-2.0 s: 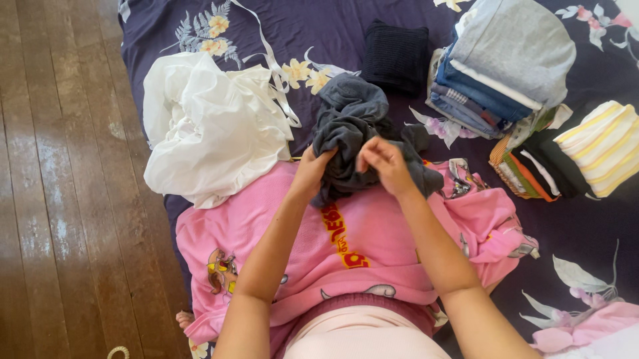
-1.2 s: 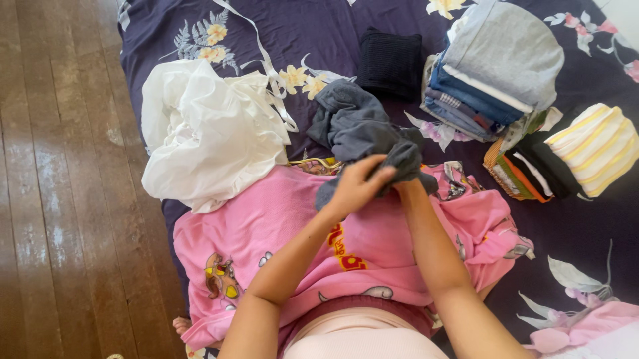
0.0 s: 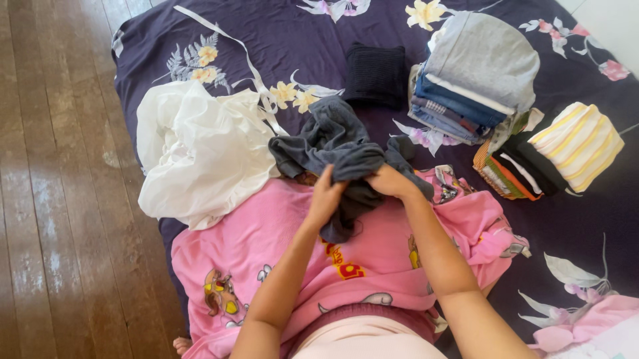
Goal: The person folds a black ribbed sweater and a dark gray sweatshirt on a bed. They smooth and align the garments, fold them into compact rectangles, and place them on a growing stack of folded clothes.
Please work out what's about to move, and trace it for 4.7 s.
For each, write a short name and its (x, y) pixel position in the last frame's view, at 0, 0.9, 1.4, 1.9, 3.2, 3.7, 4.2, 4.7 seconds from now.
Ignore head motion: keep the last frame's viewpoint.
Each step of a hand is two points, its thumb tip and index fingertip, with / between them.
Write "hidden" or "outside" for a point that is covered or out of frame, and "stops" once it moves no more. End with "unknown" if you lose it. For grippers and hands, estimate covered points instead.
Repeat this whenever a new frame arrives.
left hand: (349, 177)/(345, 161) (329, 169)/(331, 158) (339, 175)/(332, 160) (326, 166)/(329, 155) (325, 163)/(326, 149) (328, 166)/(327, 156) (340, 171)/(331, 152) (343, 166)/(334, 143)
right hand: (363, 172)/(354, 164) (357, 154)/(354, 157) (362, 148)/(359, 150) (352, 152)/(350, 153) (347, 162)/(345, 154) (346, 167)/(348, 153) (355, 155)/(352, 147) (356, 156)/(353, 146)

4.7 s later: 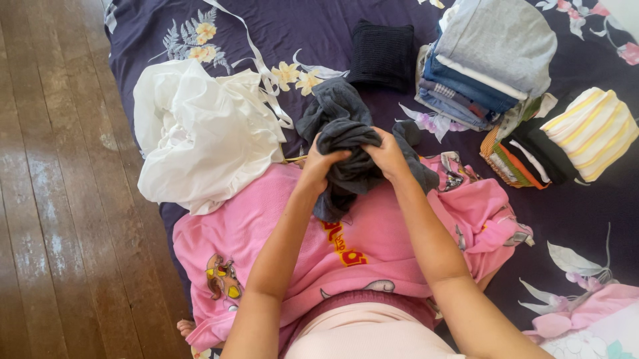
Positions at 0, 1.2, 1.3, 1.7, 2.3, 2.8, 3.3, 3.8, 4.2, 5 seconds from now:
left hand: (347, 155)/(337, 130) (331, 149)/(332, 132) (336, 153)/(335, 134) (336, 153)/(330, 139) (333, 145)/(339, 134) (346, 152)/(342, 130) (343, 145)/(335, 128) (337, 152)/(339, 137) (341, 148)/(331, 131) (330, 146)/(343, 142)
right hand: (360, 144)/(356, 133) (351, 148)/(351, 137) (355, 146)/(352, 135) (352, 156)/(349, 140) (359, 146)/(365, 126) (365, 145)/(367, 147) (371, 138)/(369, 140) (372, 140)/(368, 142) (364, 141)/(358, 142) (362, 137)/(362, 133)

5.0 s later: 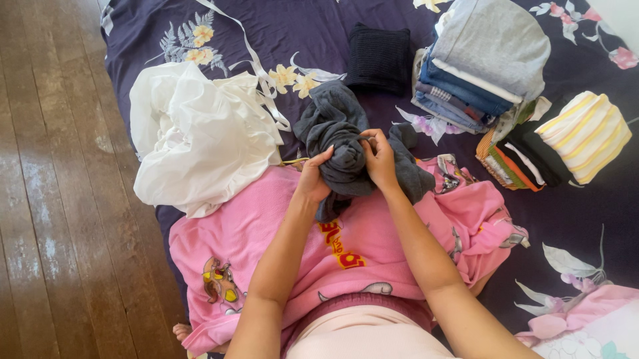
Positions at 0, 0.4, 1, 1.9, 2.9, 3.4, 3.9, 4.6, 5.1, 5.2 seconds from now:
dark gray sweatshirt: (345, 148) (346, 147) (352, 146) (336, 152) (333, 153) (327, 158) (329, 158) (353, 159) stops
left hand: (330, 148)/(342, 144) (335, 148)/(337, 136) (318, 143)/(320, 131) (265, 140)/(267, 138) (306, 149)/(304, 142) (301, 177)/(291, 189) (263, 167)/(265, 187) (336, 151)/(326, 138) (276, 139)/(285, 133) (276, 140)/(288, 132)
right hand: (362, 140)/(361, 136) (353, 154)/(361, 145) (450, 127)/(446, 124) (548, 146)/(564, 145) (329, 193)/(328, 182) (334, 165)/(335, 153) (334, 145)/(336, 137) (389, 122)/(374, 124) (406, 118)/(399, 120) (396, 121)/(398, 118)

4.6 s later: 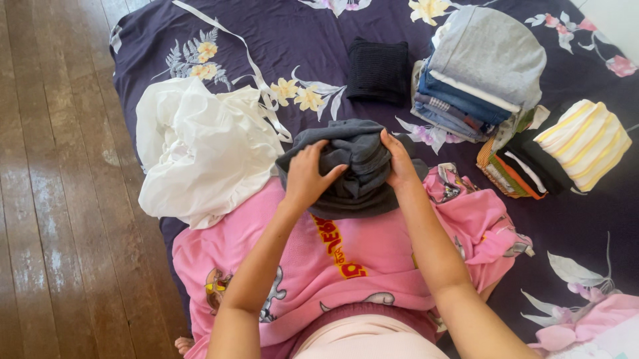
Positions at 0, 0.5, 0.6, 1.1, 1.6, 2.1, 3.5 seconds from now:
dark gray sweatshirt: (351, 168) (350, 167) (347, 168) (342, 174) (336, 168) (336, 167) (342, 172)
left hand: (334, 161)/(324, 148) (275, 150)/(285, 144) (276, 150)/(287, 143) (283, 151)/(293, 142) (231, 159)/(238, 154) (245, 154)/(239, 150) (302, 178)/(301, 176)
right hand: (386, 131)/(372, 133) (403, 126)/(396, 129) (393, 130)/(395, 127) (344, 163)/(349, 153) (408, 139)/(404, 140) (424, 140)/(412, 138) (410, 141)/(412, 140)

